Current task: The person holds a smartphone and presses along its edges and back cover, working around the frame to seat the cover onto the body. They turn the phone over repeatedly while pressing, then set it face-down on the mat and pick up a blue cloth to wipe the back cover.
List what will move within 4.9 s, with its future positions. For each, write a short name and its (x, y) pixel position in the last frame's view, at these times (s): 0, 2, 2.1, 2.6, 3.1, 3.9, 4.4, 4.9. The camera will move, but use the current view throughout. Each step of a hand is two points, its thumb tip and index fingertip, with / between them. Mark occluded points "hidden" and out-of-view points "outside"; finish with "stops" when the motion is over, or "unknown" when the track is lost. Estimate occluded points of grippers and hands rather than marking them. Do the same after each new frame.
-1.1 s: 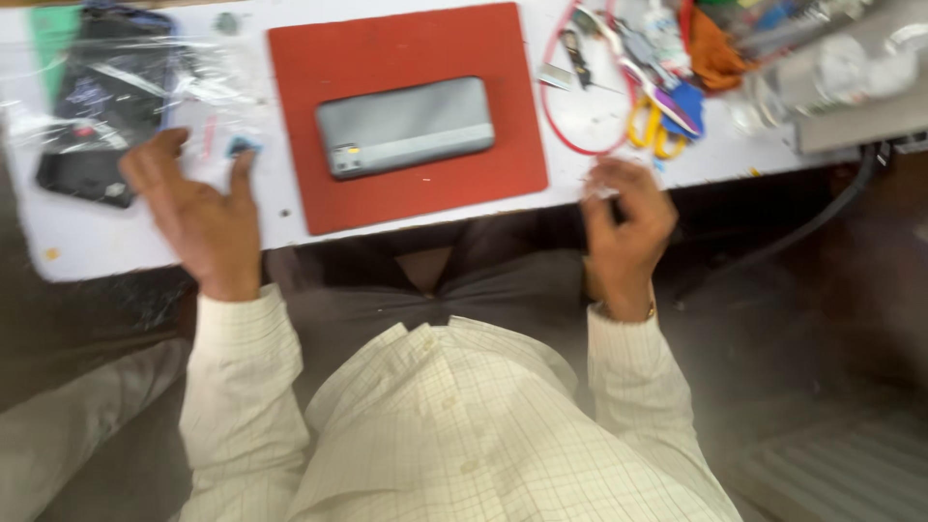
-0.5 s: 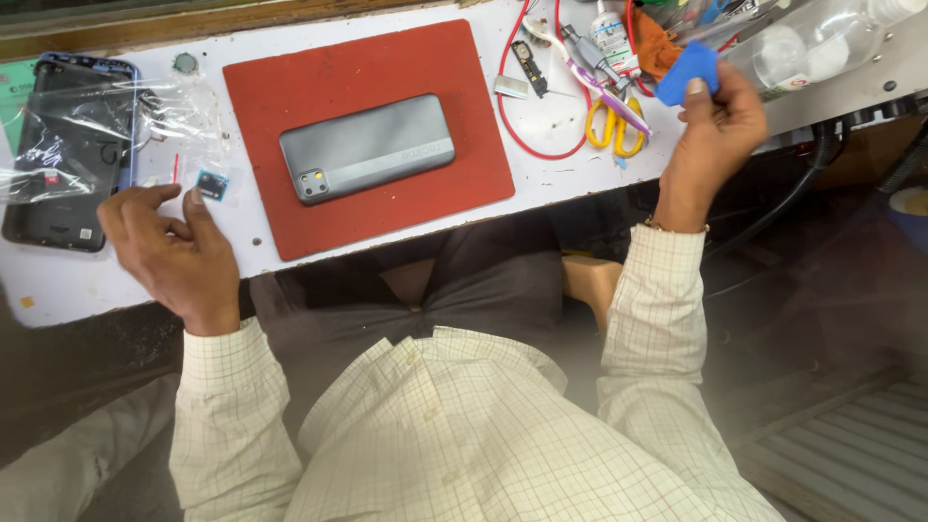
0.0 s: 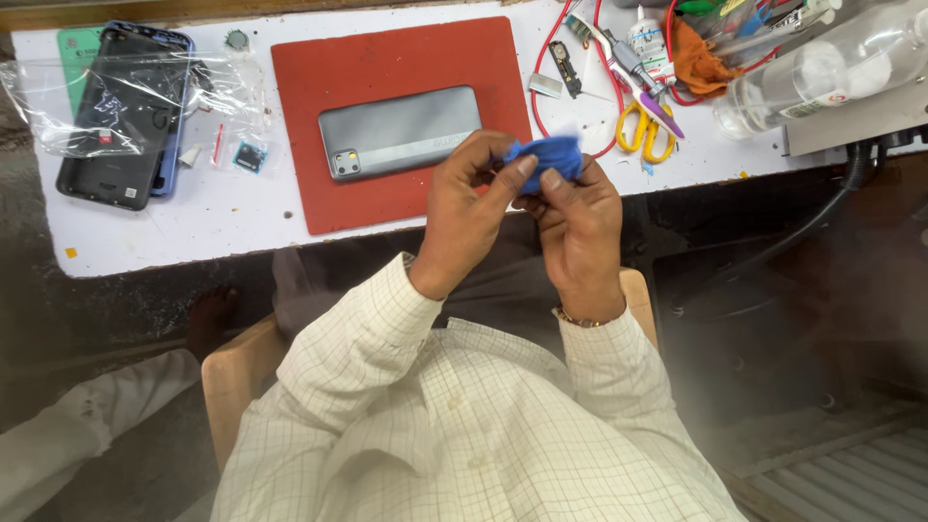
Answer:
small blue cloth: (547, 160) hidden hidden hidden hidden (315, 229) (252, 220) (244, 219)
small zip bag with camera lens cover: (241, 152) (241, 152) (241, 152) (241, 152) (241, 152) (241, 152) (241, 152) (279, 101)
left hand: (531, 169)/(526, 155) (439, 316)/(439, 319) (437, 317)/(436, 318) (450, 311)/(447, 314) (440, 306)/(435, 290) (306, 228)/(302, 221) (246, 218)/(245, 220) (241, 219)/(217, 205)

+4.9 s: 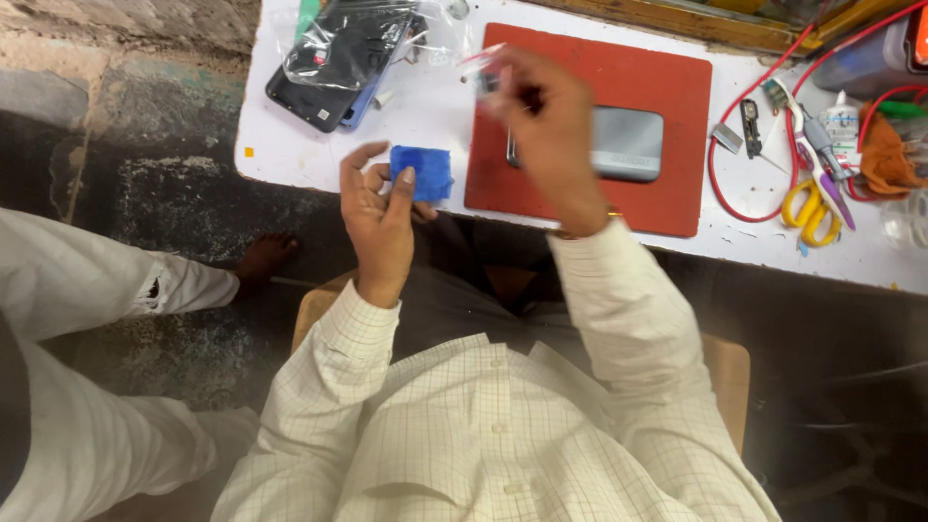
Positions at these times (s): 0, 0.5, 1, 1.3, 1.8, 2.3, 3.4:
small blue cloth: (422, 173) (487, 219) (467, 223) (479, 228) (485, 265) (500, 284) (510, 273)
small zip bag with camera lens cover: (489, 75) (541, 200) (503, 195) (504, 196) (518, 256) (537, 279) (534, 267)
left hand: (408, 172)/(391, 152) (510, 221)/(505, 211) (490, 196)/(479, 210) (494, 196)/(489, 210) (511, 247)/(507, 246) (523, 276)/(520, 275) (544, 269)/(533, 265)
right hand: (497, 99)/(504, 50) (548, 223)/(564, 189) (520, 214)/(531, 182) (521, 211)/(539, 194) (528, 256)/(529, 238) (546, 282)/(542, 265) (534, 279)/(538, 265)

